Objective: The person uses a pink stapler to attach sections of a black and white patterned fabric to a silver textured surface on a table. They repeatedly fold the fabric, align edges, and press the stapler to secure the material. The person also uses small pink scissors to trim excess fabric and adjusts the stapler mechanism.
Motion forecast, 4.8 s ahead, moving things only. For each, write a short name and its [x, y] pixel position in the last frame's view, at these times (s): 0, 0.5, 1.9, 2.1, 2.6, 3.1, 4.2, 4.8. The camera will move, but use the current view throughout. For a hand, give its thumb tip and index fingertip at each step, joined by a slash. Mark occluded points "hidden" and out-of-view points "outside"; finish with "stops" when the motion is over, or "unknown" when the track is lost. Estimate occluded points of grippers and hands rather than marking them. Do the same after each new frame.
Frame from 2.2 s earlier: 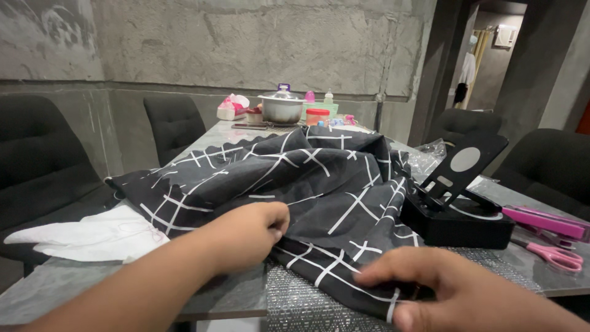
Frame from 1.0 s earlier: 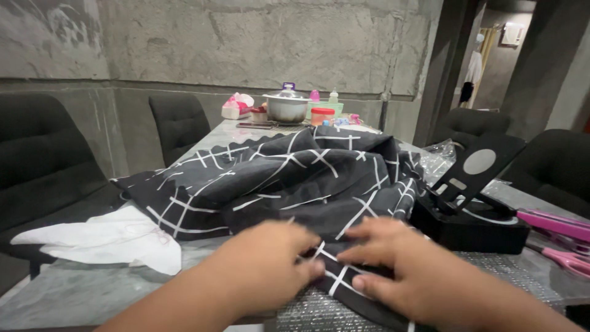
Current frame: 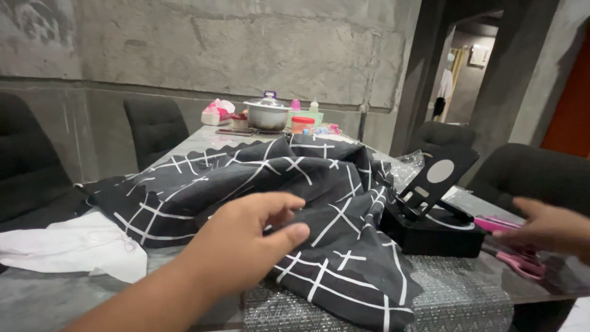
pink stapler-style handheld sewing machine: [498, 228] [485, 143] [356, 191] [337, 174] [300, 173] [294, 162] [302, 210] [312, 222]
left hand: [303, 233]/[299, 205] [351, 179]/[348, 157] [232, 142]/[222, 80] [323, 157]/[309, 129] [307, 174]/[304, 163] [294, 159]/[295, 154] [298, 166]/[317, 174] [321, 176]/[328, 180]
right hand: [503, 233]/[527, 207] [469, 188]/[489, 142] [398, 163]/[338, 195] [369, 147]/[329, 181] [376, 170]/[375, 175] [373, 172]/[366, 169] [334, 152]/[333, 151] [320, 167]/[315, 164]

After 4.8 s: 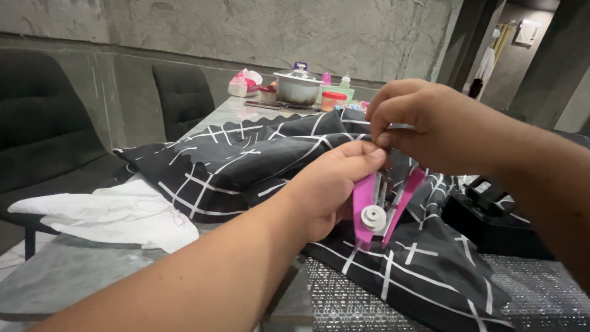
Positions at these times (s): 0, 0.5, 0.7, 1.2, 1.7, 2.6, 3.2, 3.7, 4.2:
pink stapler-style handheld sewing machine: [384, 205] [379, 200] [376, 199] [368, 201] [375, 196] [378, 215] [379, 212] [379, 195] [406, 197]
small pink scissors: outside outside outside outside [544, 237] [442, 179] [441, 178] outside hidden
left hand: [381, 153]/[388, 158] [372, 152]/[376, 159] [370, 151]/[375, 158] [362, 149]/[368, 162] [365, 146]/[372, 157] [380, 160]/[386, 172] [381, 160]/[388, 171] [371, 148]/[378, 156] [389, 146]/[399, 156]
right hand: [381, 142]/[374, 139] [461, 120]/[459, 117] [526, 168]/[529, 168] [540, 218]/[547, 218] [528, 216]/[533, 217] [449, 185]/[430, 184] [450, 182]/[434, 179] [504, 156]/[497, 145] [422, 156]/[422, 148]

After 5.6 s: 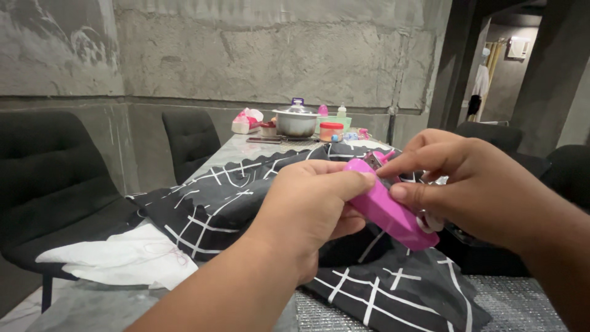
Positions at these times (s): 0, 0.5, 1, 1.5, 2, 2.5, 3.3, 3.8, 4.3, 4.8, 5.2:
pink stapler-style handheld sewing machine: [392, 205] [387, 202] [396, 206] [391, 207] [389, 211] [397, 172] [402, 149] [404, 150] [413, 149] [423, 145] [420, 146]
left hand: [367, 176]/[367, 179] [365, 171]/[360, 166] [371, 153]/[369, 173] [369, 163]/[373, 176] [375, 169]/[376, 183] [373, 180]/[389, 166] [397, 179]/[393, 127] [398, 181]/[398, 130] [402, 178]/[408, 128] [407, 175]/[419, 119] [405, 174]/[415, 123]
right hand: [387, 191]/[384, 179] [387, 177]/[390, 185] [400, 165]/[396, 177] [393, 181]/[391, 172] [389, 183]/[389, 177] [413, 156]/[408, 155] [418, 160]/[417, 161] [424, 155]/[425, 155] [425, 162]/[425, 157] [446, 163]/[428, 148] [438, 151]/[436, 151]

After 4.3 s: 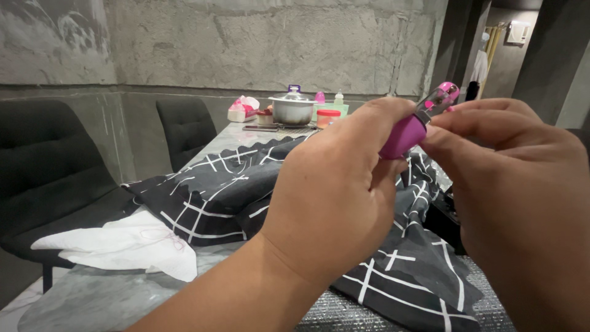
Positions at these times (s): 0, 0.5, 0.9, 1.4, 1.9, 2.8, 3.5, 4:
pink stapler-style handheld sewing machine: [414, 126] [424, 122] [421, 123] [413, 129] [413, 131] [416, 133] [441, 123] [455, 118]
left hand: [402, 158]/[409, 105] [406, 154]/[421, 93] [405, 154]/[416, 98] [398, 163]/[404, 111] [399, 162]/[405, 117] [403, 169]/[409, 115] [427, 158]/[440, 101] [436, 156]/[452, 92]
right hand: [426, 143]/[425, 138] [447, 143]/[429, 128] [439, 131]/[437, 132] [431, 139]/[424, 138] [430, 140]/[424, 140] [431, 137]/[428, 133] [455, 127]/[454, 126] [471, 122]/[469, 120]

